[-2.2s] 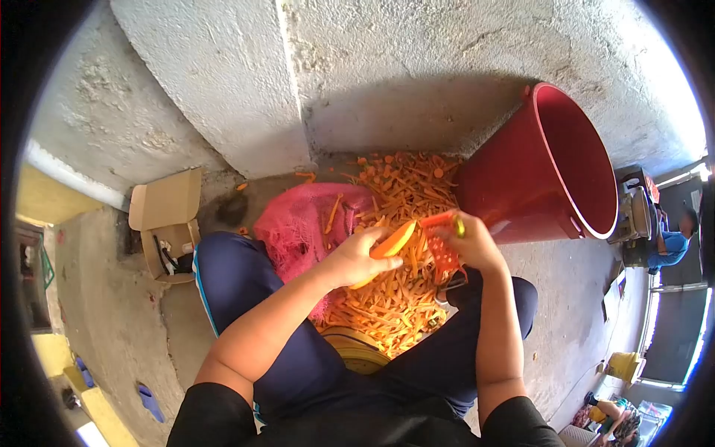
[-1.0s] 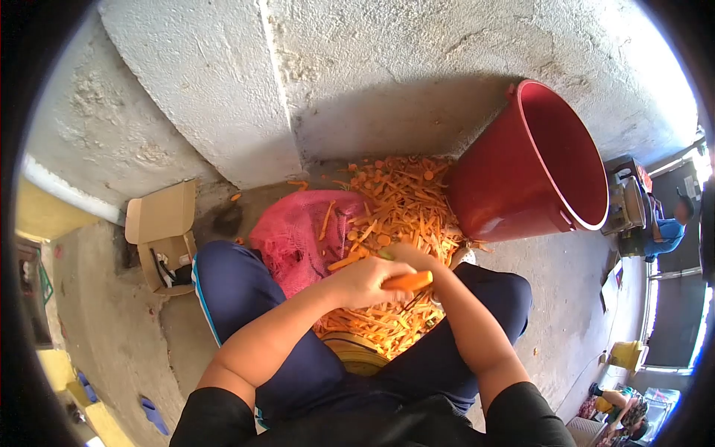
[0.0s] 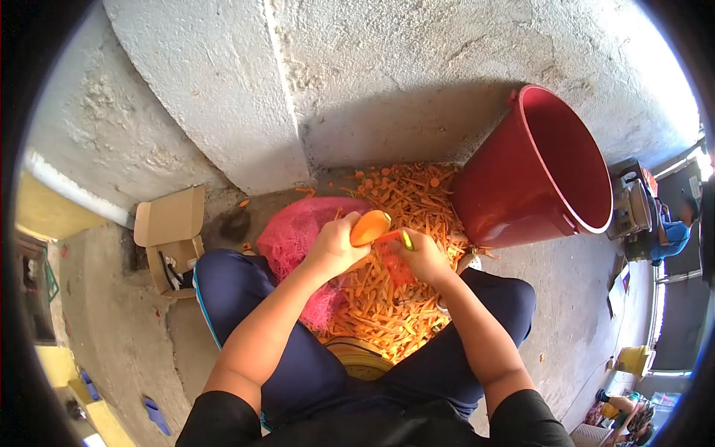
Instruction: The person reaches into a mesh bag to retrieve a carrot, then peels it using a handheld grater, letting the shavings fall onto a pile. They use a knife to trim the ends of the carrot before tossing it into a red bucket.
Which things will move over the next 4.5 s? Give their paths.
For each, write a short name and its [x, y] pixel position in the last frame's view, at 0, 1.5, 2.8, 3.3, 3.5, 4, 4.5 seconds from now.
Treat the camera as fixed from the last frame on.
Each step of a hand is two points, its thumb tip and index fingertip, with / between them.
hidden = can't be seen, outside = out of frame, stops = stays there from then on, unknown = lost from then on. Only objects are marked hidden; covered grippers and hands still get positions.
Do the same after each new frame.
carrot: [369, 228] [396, 271] hidden hidden hidden hidden hidden
orange handheld grater-peeler: [394, 260] hidden [440, 289] [437, 281] [432, 271] [419, 257] [413, 249]
green-handled knife: [407, 239] [391, 247] [418, 258] [413, 251] [409, 244] stops
left hand: [368, 244]/[363, 228] [397, 290]/[403, 275] [310, 236]/[304, 236] [304, 267]/[302, 266] [310, 258]/[310, 257] [321, 218]/[320, 217] [339, 198]/[337, 195]
right hand: [392, 243]/[394, 242] [389, 258]/[392, 256] [429, 268]/[431, 264] [425, 257]/[428, 255] [421, 248]/[423, 246] [413, 244]/[417, 241] [412, 241]/[417, 241]

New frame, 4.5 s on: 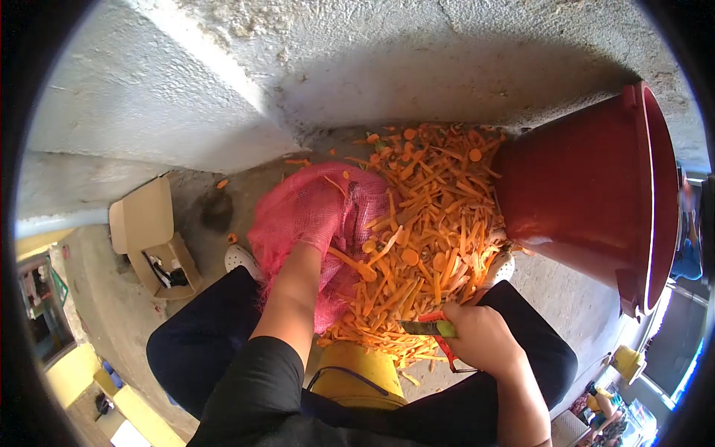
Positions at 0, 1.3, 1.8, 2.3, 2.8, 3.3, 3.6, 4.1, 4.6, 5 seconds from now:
long carrot: hidden [302, 328] [376, 435] [407, 400] [404, 403] [406, 418] [419, 429] [403, 415] stops
orange handheld grater-peeler: [444, 341] [449, 348] outside [438, 419] [506, 419] [440, 441] [565, 332] [432, 434] [498, 408] [427, 432]
green-handled knife: [433, 327] [492, 326] [534, 442] [505, 411] [572, 419] [500, 439] [599, 342] [489, 432] [563, 412] [483, 433]
left hand: [340, 190]/[338, 181] [297, 338]/[298, 326] [367, 419]/[407, 428] [398, 371]/[437, 370] [405, 387]/[435, 388] [408, 386]/[443, 389] [419, 414]/[442, 417] [410, 388]/[440, 385] [409, 412]/[437, 402] [404, 387]/[436, 388]
right hand: [444, 329]/[451, 322] [457, 335]/[458, 318] outside/[479, 432] [445, 420]/[470, 395] [524, 419]/[543, 400] [443, 442]/[475, 422] [585, 324]/[591, 319] [434, 434]/[464, 416] [514, 409]/[532, 390] [430, 433]/[461, 415]

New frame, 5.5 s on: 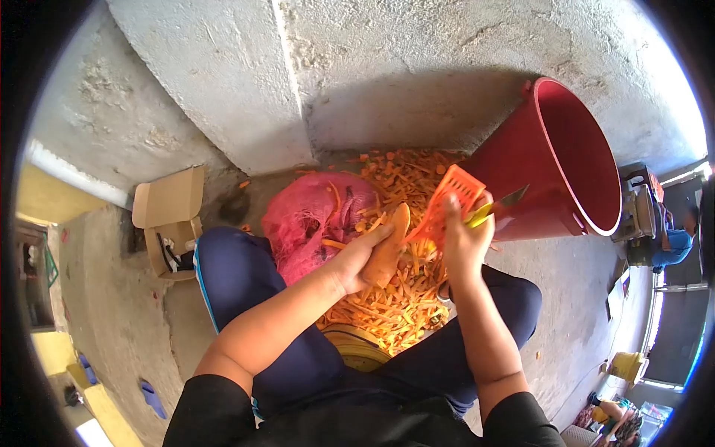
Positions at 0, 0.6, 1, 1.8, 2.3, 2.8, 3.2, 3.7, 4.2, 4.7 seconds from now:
long carrot: [387, 250] [399, 265] [386, 266] [390, 245] [405, 275] [386, 273] [393, 265] [390, 269] [387, 259] [395, 269]
orange handheld grater-peeler: [445, 207] [469, 189] [413, 230] [428, 219] [481, 187] [404, 234] [468, 191] [412, 228] [428, 220] [462, 194]
green-handled knife: [493, 207] [499, 194] [458, 229] [474, 221] [510, 193] [444, 233] [503, 197] [448, 224] [477, 220] [494, 199]
left hand: [384, 223]/[404, 232] [398, 238]/[418, 251] [390, 226]/[409, 237] [387, 226]/[407, 237] [401, 247]/[421, 264] [387, 226]/[409, 235] [393, 233]/[412, 246] [392, 227]/[415, 240] [388, 232]/[408, 242] [393, 239]/[412, 253]
right hand: [452, 195]/[460, 189] [475, 178]/[485, 181] [416, 217]/[432, 207] [428, 211]/[442, 203] [492, 176]/[498, 176] [407, 221]/[421, 212] [477, 180]/[485, 179] [418, 213]/[429, 209] [435, 208]/[443, 201] [469, 182]/[479, 182]

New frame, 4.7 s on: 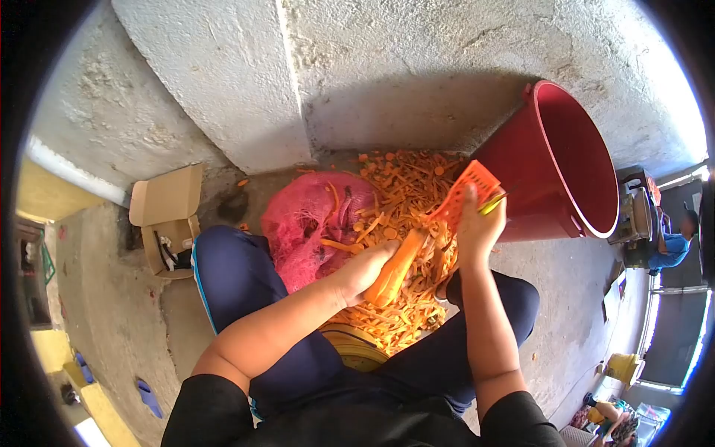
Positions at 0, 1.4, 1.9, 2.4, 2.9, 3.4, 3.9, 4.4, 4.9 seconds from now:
long carrot: [395, 269] [387, 246] [415, 314] [391, 237] [380, 227] [377, 220] [378, 219] [379, 217] [381, 227]
orange handheld grater-peeler: [463, 196] [420, 275] [399, 262] [395, 268] [402, 260] stops
green-handled knife: [494, 201] [419, 251] [392, 237] [403, 211] [417, 229] [408, 234] stops
left hand: [393, 239]/[412, 254] [399, 263]/[396, 248] [417, 326]/[421, 305] [388, 254]/[394, 228] [374, 248]/[373, 225] [373, 240]/[368, 217] [372, 239]/[368, 214] [369, 236]/[362, 216] [375, 245]/[372, 224]
right hand: [470, 184]/[479, 184] [405, 262]/[404, 247] [396, 247]/[399, 237] [383, 240]/[374, 237] [402, 233]/[405, 226] [399, 241]/[403, 235] [399, 243]/[406, 241] [399, 242]/[404, 235] [404, 241]/[408, 242]

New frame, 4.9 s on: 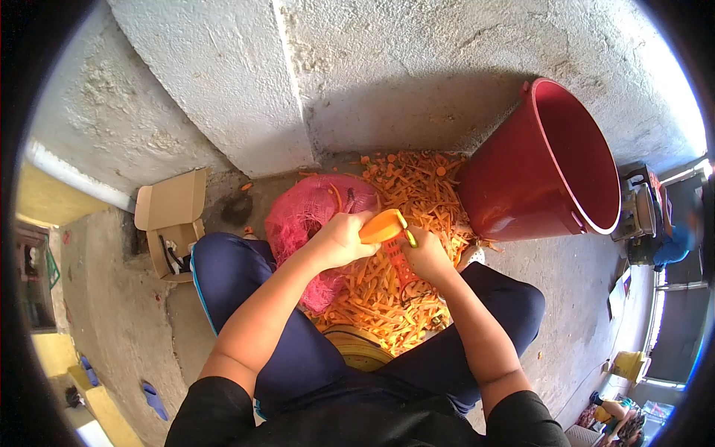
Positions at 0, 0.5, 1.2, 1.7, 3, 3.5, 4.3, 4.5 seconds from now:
long carrot: [381, 227] [381, 230] [356, 248] [600, 152] hidden hidden hidden hidden
orange handheld grater-peeler: [399, 260] [401, 267] [401, 304] [416, 304] [429, 221] [428, 219] [428, 230] [431, 233]
green-handled knife: [408, 235] [407, 235] [376, 285] [395, 278] [422, 205] [423, 204] [419, 212] [421, 216]
left hand: [376, 244]/[372, 224] [374, 245]/[374, 222] [348, 265]/[345, 248] [575, 130]/[591, 103] [318, 207]/[316, 207] [331, 196]/[328, 192] [317, 204]/[316, 208] [321, 203]/[320, 208]
right hand: [404, 241]/[408, 242] [401, 239]/[403, 239] [392, 291]/[394, 290] [404, 284]/[407, 282] [426, 210]/[430, 206] [422, 207]/[430, 206] [423, 218]/[426, 212] [428, 221]/[428, 216]

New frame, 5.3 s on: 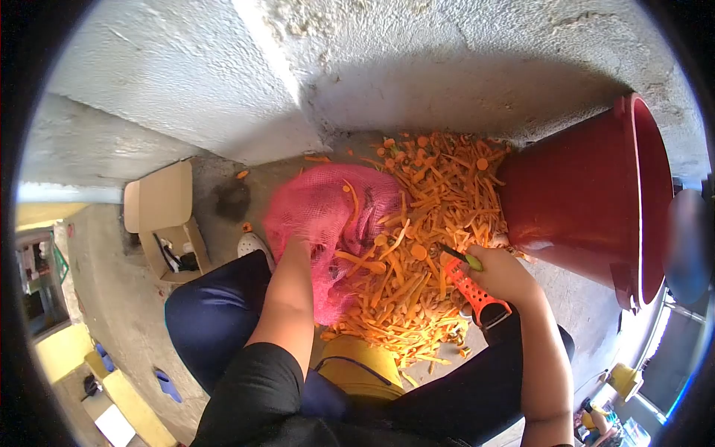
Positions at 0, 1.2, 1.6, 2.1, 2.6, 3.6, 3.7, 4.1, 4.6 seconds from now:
short thick carrot: hidden [410, 373] [421, 361] [421, 380] [418, 377] [405, 362] [406, 366] [417, 401] [410, 383]
orange handheld grater-peeler: [471, 291] [491, 354] [470, 371] [558, 308] [458, 380] [464, 375] [446, 377] [558, 285] [450, 382]
green-handled knife: [465, 258] [557, 352] [546, 357] [609, 316] [523, 371] [540, 369] [519, 368] [588, 297] [522, 377]
left hand: [325, 209]/[329, 219] [395, 345]/[433, 355] [418, 337]/[457, 340] [417, 353]/[447, 363] [419, 343]/[452, 343] [409, 332]/[440, 336] [411, 331]/[441, 330] [420, 371]/[443, 382] [416, 347]/[449, 348]
right hand: [468, 272]/[472, 258] [517, 350]/[520, 329] [495, 361]/[498, 342] [582, 302]/[582, 290] [478, 369]/[490, 350] [491, 364]/[496, 345] [470, 367]/[477, 347] [579, 277]/[577, 276] [470, 374]/[478, 352]

